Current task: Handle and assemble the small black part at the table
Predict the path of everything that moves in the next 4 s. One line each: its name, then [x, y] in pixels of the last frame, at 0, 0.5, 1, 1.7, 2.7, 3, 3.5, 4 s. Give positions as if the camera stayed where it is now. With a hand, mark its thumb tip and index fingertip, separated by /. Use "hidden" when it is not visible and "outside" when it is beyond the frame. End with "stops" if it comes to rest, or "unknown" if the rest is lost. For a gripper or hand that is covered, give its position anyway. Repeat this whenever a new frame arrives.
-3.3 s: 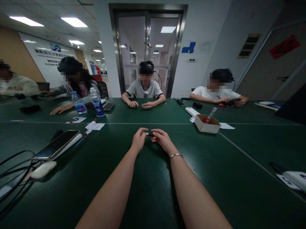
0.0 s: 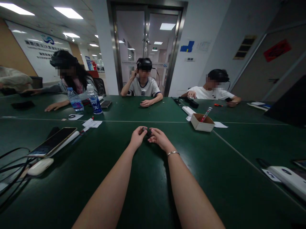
left hand: [147, 131]/[147, 128] [147, 130]/[146, 128] [146, 130]/[145, 130] [146, 129]/[145, 131] [145, 128]/[144, 135] stops

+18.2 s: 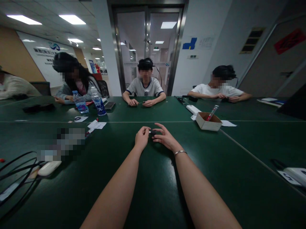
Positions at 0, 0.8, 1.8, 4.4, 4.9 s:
small black plastic part with metal tip: [153, 132] [152, 132] [153, 133] [226, 161] [156, 130]
right hand: [154, 135]/[155, 125] [154, 132]/[155, 128] [154, 131]/[155, 129] [223, 165]/[217, 160] [155, 134]/[154, 131]

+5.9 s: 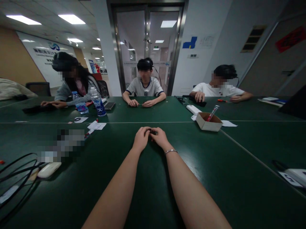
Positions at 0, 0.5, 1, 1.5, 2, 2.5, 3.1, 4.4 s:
left hand: [149, 131]/[151, 128] [148, 132]/[148, 132] [148, 131]/[149, 133] [148, 129]/[148, 135] [147, 128]/[147, 136] [147, 127]/[145, 137] [147, 129]/[147, 136] [146, 130]/[148, 128]
right hand: [150, 134]/[149, 131] [150, 136]/[149, 131] [154, 130]/[153, 127] stops

